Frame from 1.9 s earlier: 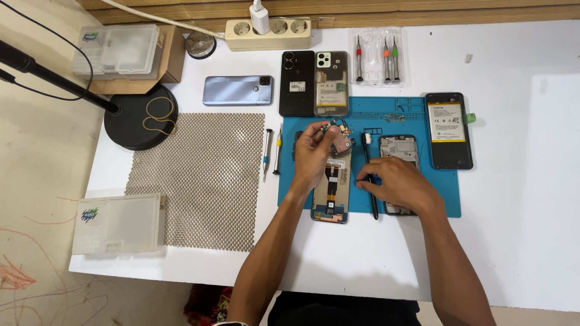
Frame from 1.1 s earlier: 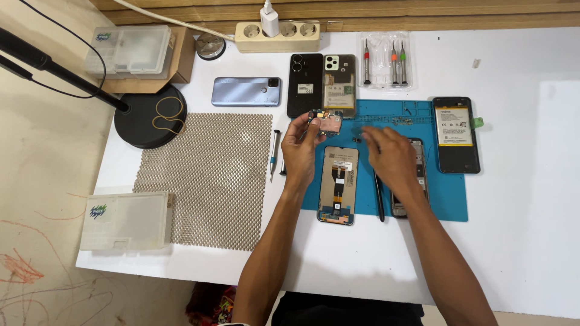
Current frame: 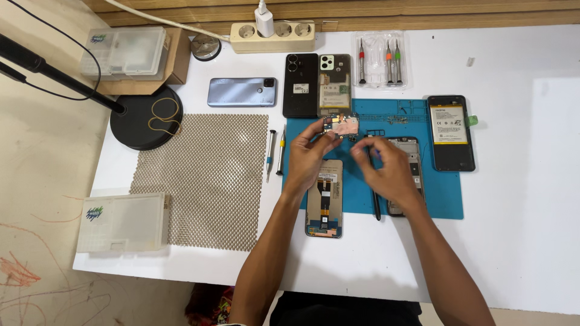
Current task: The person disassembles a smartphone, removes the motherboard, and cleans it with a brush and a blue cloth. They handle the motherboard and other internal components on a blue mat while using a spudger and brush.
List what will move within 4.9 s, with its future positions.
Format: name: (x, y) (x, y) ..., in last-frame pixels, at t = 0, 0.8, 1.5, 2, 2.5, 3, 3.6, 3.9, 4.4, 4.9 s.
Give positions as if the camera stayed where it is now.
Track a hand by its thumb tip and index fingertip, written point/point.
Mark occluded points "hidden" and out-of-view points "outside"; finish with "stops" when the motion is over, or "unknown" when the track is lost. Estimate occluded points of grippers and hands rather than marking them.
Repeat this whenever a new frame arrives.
phone motherboard with copper shielding: (341, 126) (352, 138) (361, 134) (366, 133) (365, 133) (365, 134) (363, 142) (357, 146) (348, 142) (328, 128)
left hand: (332, 134)/(333, 121) (351, 146)/(347, 122) (358, 146)/(358, 135) (362, 150)/(361, 136) (361, 149)/(362, 135) (361, 149)/(362, 137) (358, 148)/(359, 138) (356, 148)/(359, 139) (340, 145)/(342, 136) (318, 130)/(321, 120)
right hand: (354, 155)/(356, 150) (373, 143)/(377, 125) (373, 142)/(374, 128) (370, 142)/(371, 132) (370, 143)/(368, 134) (370, 143)/(368, 134) (388, 136)/(385, 133) (371, 147)/(371, 134) (368, 146)/(369, 138) (357, 153)/(359, 147)

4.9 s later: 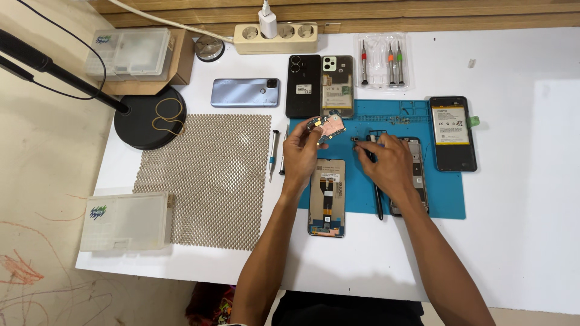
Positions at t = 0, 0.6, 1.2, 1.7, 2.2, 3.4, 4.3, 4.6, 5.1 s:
phone motherboard with copper shielding: (329, 127) (340, 126) (356, 134) (360, 130) (354, 130) (355, 131) (354, 137) stops
blue plastic pry pick: hidden hidden (398, 147) (404, 146) (405, 144) (382, 133) (382, 134) (390, 134) (392, 137)
left hand: (319, 129)/(322, 119) (330, 132)/(332, 121) (341, 138)/(345, 130) (345, 145)/(346, 123) (342, 138)/(344, 124) (343, 139)/(346, 125) (351, 144)/(354, 138) stops
right hand: (358, 152)/(360, 146) (381, 139)/(371, 139) (373, 139)/(371, 142) (377, 137)/(374, 138) (405, 129)/(380, 134) (383, 138)/(385, 124) (380, 136)/(381, 131) (389, 135)/(386, 127) (396, 132)/(390, 127)

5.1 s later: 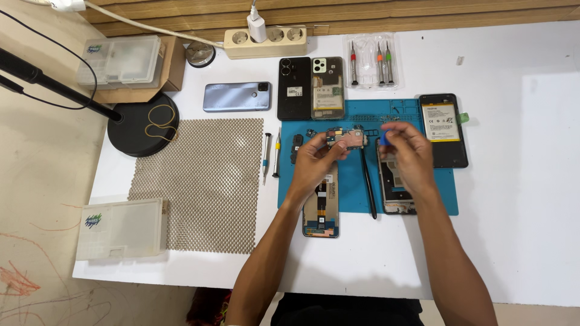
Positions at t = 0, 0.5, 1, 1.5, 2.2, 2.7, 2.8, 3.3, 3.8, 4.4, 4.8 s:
phone motherboard with copper shielding: (346, 139) (333, 137) (350, 171) (351, 161) (336, 155) (339, 156) (338, 157) (331, 153) (338, 156) (340, 158) (344, 160)
black toothbrush with white bristles: (368, 177) (368, 177) (368, 177) (379, 155) (373, 168) (374, 159) (375, 162) (377, 168) (376, 164) (380, 162) (383, 161)
left hand: (344, 145)/(346, 139) (331, 139)/(328, 134) (352, 176)/(345, 156) (350, 162)/(349, 143) (323, 134)/(358, 132) (323, 133)/(364, 134) (319, 133)/(360, 133) (315, 131)/(348, 129) (324, 134)/(354, 135) (328, 134)/(357, 136) (332, 138)/(361, 139)
right hand: (388, 132)/(382, 128) (386, 143)/(387, 135) (383, 148)/(388, 144) (373, 161)/(378, 144) (359, 165)/(354, 152) (369, 162)/(362, 149) (367, 166)/(360, 152) (368, 168)/(359, 156) (371, 169)/(360, 156) (373, 168)/(362, 153) (376, 162)/(368, 151)

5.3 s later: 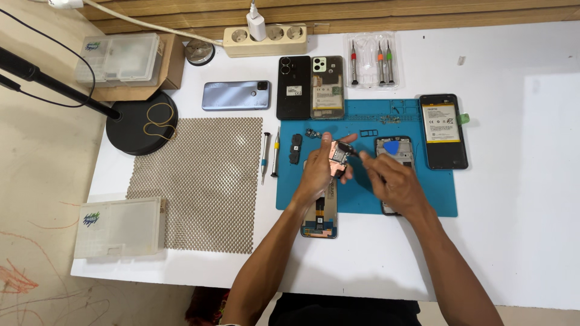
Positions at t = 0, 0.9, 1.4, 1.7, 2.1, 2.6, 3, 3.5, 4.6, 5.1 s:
phone motherboard with copper shielding: (338, 158) (333, 154) (331, 150) (328, 146) (345, 152) (356, 149) (342, 142) (334, 138) stops
black toothbrush with white bristles: (378, 166) (371, 174) (376, 170) (382, 162) (379, 170) (392, 161) (392, 160) (389, 160) stops
left hand: (328, 135)/(357, 140) (326, 134)/(347, 141) (322, 133)/(343, 138) (315, 132)/(339, 133) (335, 140)/(354, 141) (363, 160)/(367, 151) (349, 146)/(355, 144) (344, 142)/(347, 131) (334, 138)/(337, 136) (336, 137)/(338, 137)
right hand: (367, 170)/(358, 156) (366, 174)/(356, 161) (365, 170)/(360, 157) (370, 165)/(368, 159) (359, 166)/(358, 163) (376, 158)/(373, 156) (383, 153)/(378, 149) (375, 156)/(376, 149) (371, 161)/(372, 156) (371, 161)/(372, 155)

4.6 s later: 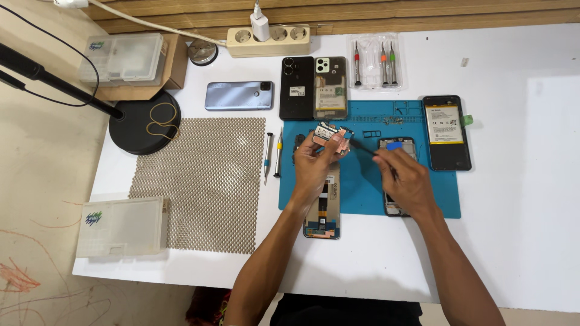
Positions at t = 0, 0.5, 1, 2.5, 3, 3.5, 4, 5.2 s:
phone motherboard with copper shielding: (333, 139) (333, 138) (332, 138) (340, 142) (337, 142) (340, 141) (337, 141) (347, 147)
black toothbrush with white bristles: (388, 164) (389, 164) (386, 166) (394, 159) (391, 160) (391, 160) (384, 165) (421, 155)
left hand: (337, 138)/(340, 136) (338, 137)/(340, 138) (338, 140)/(332, 127) (344, 142)/(346, 136) (342, 141)/(343, 136) (344, 144)/(345, 133) (342, 141)/(345, 131) (356, 151)/(355, 136)
right hand: (374, 162)/(374, 156) (374, 162)/(375, 156) (373, 162)/(374, 157) (383, 154)/(382, 154) (379, 156)/(380, 155) (377, 157)/(380, 152) (371, 162)/(375, 154) (401, 151)/(411, 147)

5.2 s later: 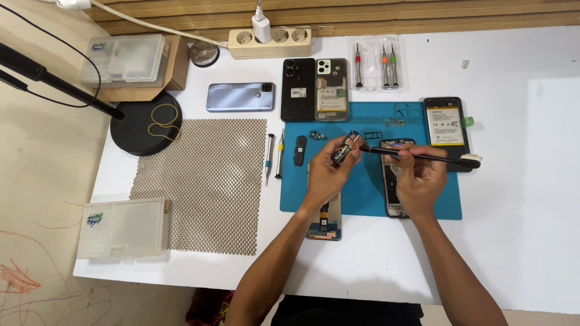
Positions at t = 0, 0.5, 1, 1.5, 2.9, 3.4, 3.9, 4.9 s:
phone motherboard with copper shielding: (347, 149) (345, 145) (320, 131) (337, 138) (356, 162) (385, 147) (378, 149) (371, 153)
blue plastic pry pick: (395, 145) (395, 145) (395, 145) (395, 147) (368, 156) (346, 165) (347, 162) hidden
black toothbrush with white bristles: (421, 157) (431, 143) (371, 185) stops
yellow precision screwdriver: (280, 154) (280, 154) (280, 154) (280, 154) (280, 154) (280, 154) (281, 151) (353, 158)
left hand: (357, 153)/(355, 138) (352, 149)/(351, 134) (319, 132)/(320, 124) (335, 140)/(337, 130) (363, 161)/(364, 149) (348, 170)/(343, 159) (287, 148)/(278, 147) (364, 161)/(364, 150)
right hand: (401, 153)/(411, 149) (412, 140)/(410, 145) (363, 180)/(370, 171) (392, 155)/(405, 147) (371, 166)/(368, 153) (396, 147)/(402, 132) (388, 150)/(387, 141) (375, 160)/(374, 145)

